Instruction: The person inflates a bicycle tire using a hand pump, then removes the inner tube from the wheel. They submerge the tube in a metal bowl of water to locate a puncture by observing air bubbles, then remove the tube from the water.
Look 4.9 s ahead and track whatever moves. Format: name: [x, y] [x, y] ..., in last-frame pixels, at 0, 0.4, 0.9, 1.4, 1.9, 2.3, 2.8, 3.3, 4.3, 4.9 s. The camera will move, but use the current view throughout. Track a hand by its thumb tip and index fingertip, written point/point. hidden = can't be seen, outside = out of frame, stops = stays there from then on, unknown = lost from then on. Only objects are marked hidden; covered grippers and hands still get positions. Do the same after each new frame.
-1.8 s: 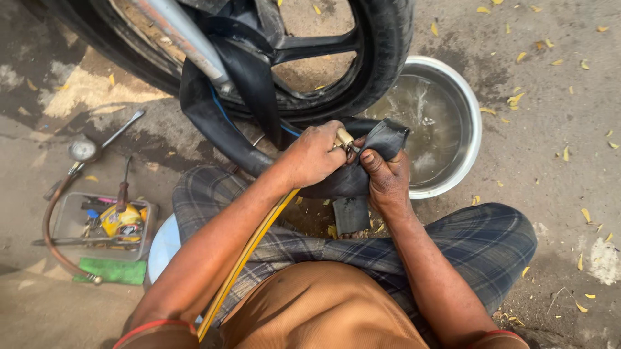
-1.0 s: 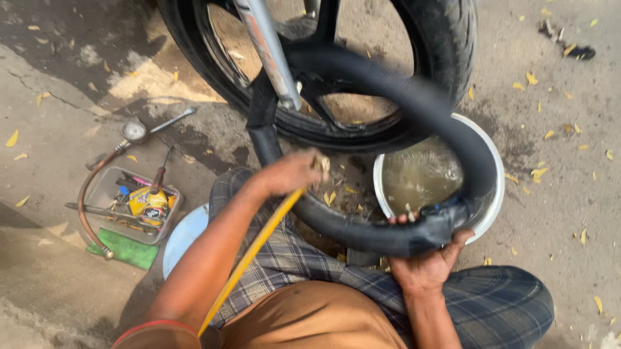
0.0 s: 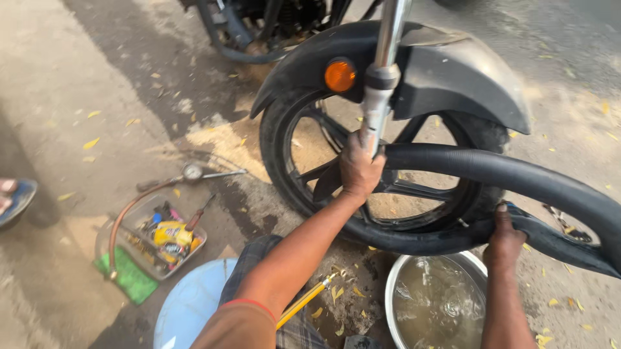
black rubber inner tube: [495, 170] [467, 157] [471, 147] [486, 142] [514, 134] [480, 316] [437, 330] [456, 348] [460, 334] [493, 293]
yellow air hose with brass nozzle: [303, 302] [303, 302] [303, 302] [303, 302] [303, 302] [303, 302] [303, 302] outside [429, 318] [399, 309]
left hand: [383, 149]/[363, 133] [390, 141]/[374, 132] [401, 139]/[385, 128] [417, 138]/[398, 124] [434, 151]/[410, 122] [403, 185]/[413, 152] [321, 226]/[311, 206] [377, 302]/[379, 306] [407, 275]/[418, 292] [389, 264]/[390, 275]
right hand: [500, 204]/[499, 205] [498, 194]/[501, 191] [510, 184]/[508, 184] [520, 172]/[520, 172] [570, 249]/[555, 240] [564, 292]/[546, 283] [515, 294]/[521, 283] [528, 303]/[530, 289] [509, 315]/[462, 296] [476, 320]/[457, 292]

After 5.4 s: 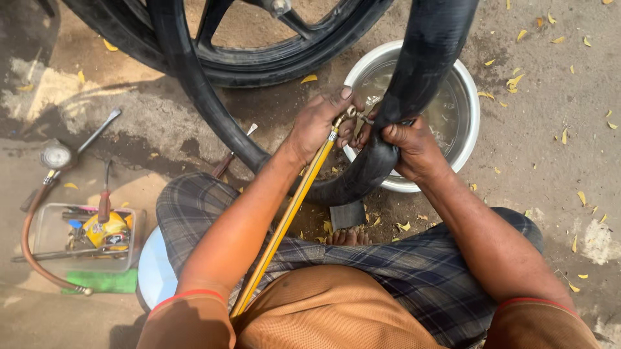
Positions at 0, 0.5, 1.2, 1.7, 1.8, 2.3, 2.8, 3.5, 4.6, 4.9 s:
black rubber inner tube: [398, 107] [405, 93] [406, 93] [413, 91] [414, 91] [410, 106] [413, 105] [409, 170] [362, 110] [383, 113]
yellow air hose with brass nozzle: [286, 221] [286, 225] [286, 226] [278, 230] [277, 230] [282, 233] [285, 229] [259, 246] [313, 156] [313, 156]
left hand: [348, 90]/[359, 111] [360, 100]/[362, 115] [363, 101]/[363, 116] [368, 103]/[369, 119] [368, 104]/[368, 119] [370, 108]/[367, 124] [367, 102]/[366, 110] [311, 163]/[307, 162] [334, 156]/[335, 138] [357, 133]/[383, 120]
right hand: [387, 131]/[374, 116] [382, 130]/[371, 121] [376, 142]/[363, 124] [392, 145]/[369, 121] [391, 144]/[369, 122] [395, 152]/[369, 127] [401, 153]/[376, 123] [553, 59]/[561, 58] [466, 112]/[475, 80] [458, 125]/[464, 87]

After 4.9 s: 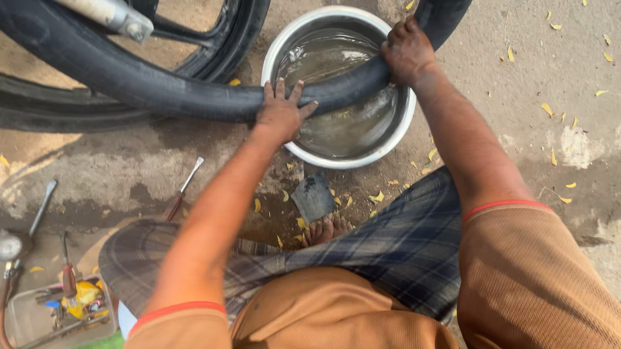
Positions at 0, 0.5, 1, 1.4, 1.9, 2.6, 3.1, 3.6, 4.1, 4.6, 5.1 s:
black rubber inner tube: [315, 95] [263, 103] [263, 104] [263, 104] [264, 103] [262, 104] [262, 104] [261, 104] [258, 104] [286, 103] [325, 94]
left hand: [296, 124]/[318, 102] [301, 124]/[314, 93] [299, 120]/[314, 89] [295, 124]/[315, 89] [296, 125]/[316, 89] [296, 122]/[316, 89] [296, 122]/[315, 89] [299, 124]/[315, 90] [302, 130]/[314, 91] [170, 59]/[104, 35] [103, 8]/outside
right hand: [393, 82]/[386, 41] [375, 86]/[373, 44] [364, 82]/[373, 50] [364, 77]/[373, 50] [363, 82]/[372, 52] [363, 80]/[373, 53] [363, 78]/[373, 53] [363, 77]/[373, 52] [364, 83]/[372, 58] [375, 74]/[375, 43] outside

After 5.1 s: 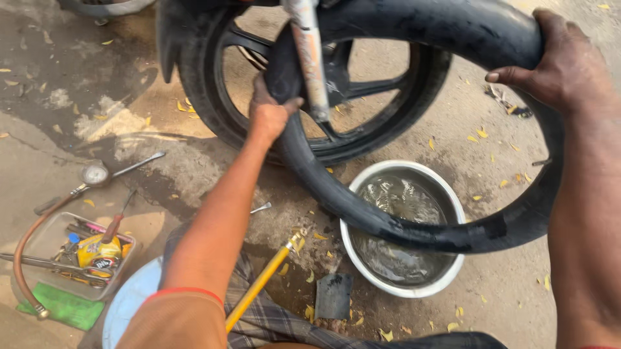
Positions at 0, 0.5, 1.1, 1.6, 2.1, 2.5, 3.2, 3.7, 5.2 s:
black rubber inner tube: [408, 233] [406, 243] [366, 228] [326, 208] [327, 211] [327, 210] [327, 210] [328, 210] [430, 248]
left hand: [302, 102]/[263, 70] [315, 161]/[276, 152] [337, 227]/[359, 206] [359, 232]/[378, 225] [358, 233]/[375, 221] [363, 229]/[367, 219] [355, 234]/[372, 221] [354, 237]/[373, 221] [306, 100]/[262, 64]
right hand: [491, 83]/[543, 15] [403, 73]/[419, 42] [459, 237]/[462, 222] [437, 244]/[442, 217] [428, 227]/[437, 209] [426, 233]/[438, 209] [425, 235]/[436, 207] [424, 236]/[435, 206] [524, 140]/[551, 127]

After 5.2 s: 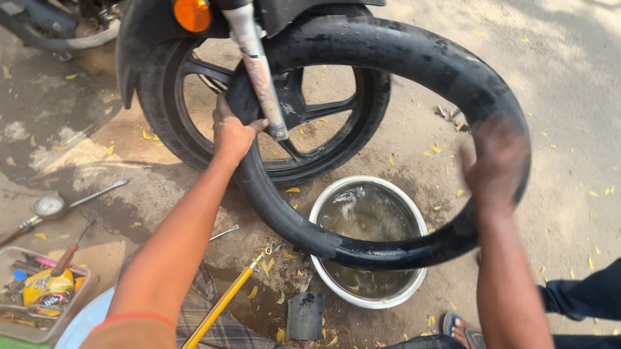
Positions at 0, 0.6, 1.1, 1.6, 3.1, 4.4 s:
black rubber inner tube: [388, 254] [367, 294] [382, 34] [333, 263] [291, 249] [288, 248]
left hand: [265, 123]/[222, 92] [272, 189]/[244, 177] [273, 200]/[249, 197] [305, 282]/[310, 255] [331, 269]/[346, 253] [330, 265]/[347, 253]
right hand: [458, 150]/[477, 137] [308, 56]/[343, 18] [392, 243]/[389, 214] [410, 219]/[412, 202] unknown

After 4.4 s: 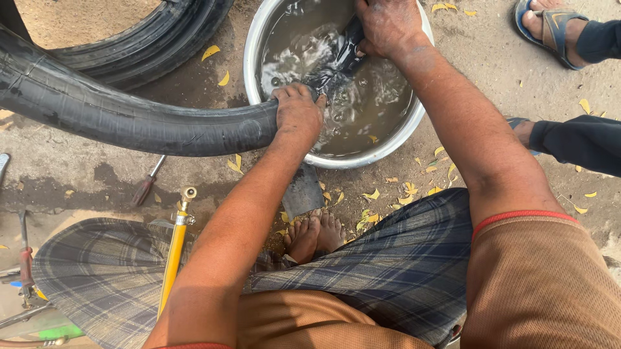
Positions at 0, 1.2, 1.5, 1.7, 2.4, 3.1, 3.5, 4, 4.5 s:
black rubber inner tube: [247, 126] [246, 126] [247, 127] [247, 124] [450, 119] hidden [368, 53] [255, 103] [252, 104]
left hand: [306, 122]/[322, 95] [307, 114]/[325, 84] [305, 117]/[321, 78] [305, 113]/[323, 73] [373, 186]/[461, 64] unknown
right hand: [363, 51]/outside [364, 48]/[356, 8] [364, 51]/[354, 9] [367, 50]/[356, 15] [502, 85]/outside unknown

